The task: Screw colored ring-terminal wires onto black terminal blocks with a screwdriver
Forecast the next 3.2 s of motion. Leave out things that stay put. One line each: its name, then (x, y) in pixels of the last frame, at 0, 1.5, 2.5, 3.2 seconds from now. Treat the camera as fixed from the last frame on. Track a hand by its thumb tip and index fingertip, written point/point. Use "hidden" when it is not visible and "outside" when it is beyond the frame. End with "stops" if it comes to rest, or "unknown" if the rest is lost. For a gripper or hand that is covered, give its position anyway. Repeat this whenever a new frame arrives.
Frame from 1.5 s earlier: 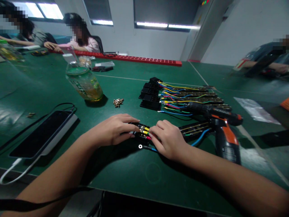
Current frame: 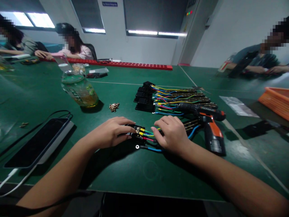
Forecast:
black and orange cordless screwdriver: (209, 122) (210, 124) (216, 121) (247, 119)
right hand: (153, 127)/(156, 128) (206, 125)/(207, 129) (213, 123)/(211, 124) (257, 128)/(231, 113)

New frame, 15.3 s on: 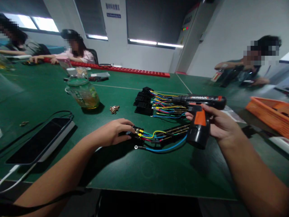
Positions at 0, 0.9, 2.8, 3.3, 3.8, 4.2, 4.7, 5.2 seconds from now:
black and orange cordless screwdriver: (200, 112) (200, 118) (196, 121) stops
right hand: (199, 107)/(192, 106) (205, 112)/(195, 111) unknown

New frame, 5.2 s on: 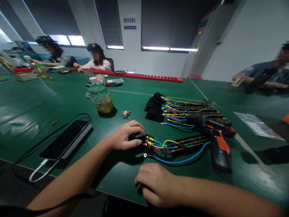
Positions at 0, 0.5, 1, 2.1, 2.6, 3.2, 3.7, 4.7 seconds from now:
left hand: (141, 142)/(145, 136) (127, 121)/(127, 122) (127, 122)/(125, 118) (123, 117)/(123, 118) (123, 120)/(122, 119) (125, 120)/(123, 119) (124, 117)/(123, 118) (128, 120)/(125, 120)
right hand: (141, 192)/(136, 188) (143, 190)/(135, 188) (142, 188)/(135, 188) (139, 186)/(135, 187) (138, 185)/(133, 184) (139, 184)/(134, 184) (139, 185)/(134, 185) (157, 161)/(154, 164)

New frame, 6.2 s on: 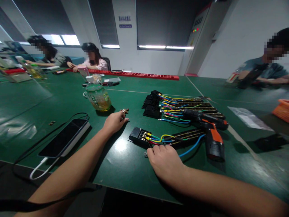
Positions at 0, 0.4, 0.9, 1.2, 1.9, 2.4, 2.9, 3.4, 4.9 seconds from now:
blue ring-terminal wire: (184, 154) (186, 151) (187, 149) (187, 149) (187, 149) (190, 147) (190, 146) (190, 145) (189, 144)
left hand: (127, 119)/(124, 119) (127, 119)/(124, 119) (127, 116)/(126, 116) (128, 115)/(129, 115) (129, 115)/(132, 114) (131, 117)/(134, 115) (133, 120)/(137, 119) (137, 124)/(141, 124) (141, 127)/(143, 127)
right hand: (152, 155)/(152, 157) (150, 151)/(153, 154) (152, 146)/(155, 150) (150, 145)/(154, 149) (151, 141)/(156, 144) (153, 138)/(157, 139) (155, 136)/(157, 137) (155, 134)/(156, 135) (153, 133)/(153, 133)

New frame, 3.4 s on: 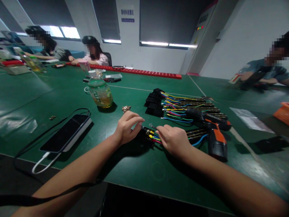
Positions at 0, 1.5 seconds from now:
left hand: (141, 121)/(144, 122) (145, 125)/(147, 125)

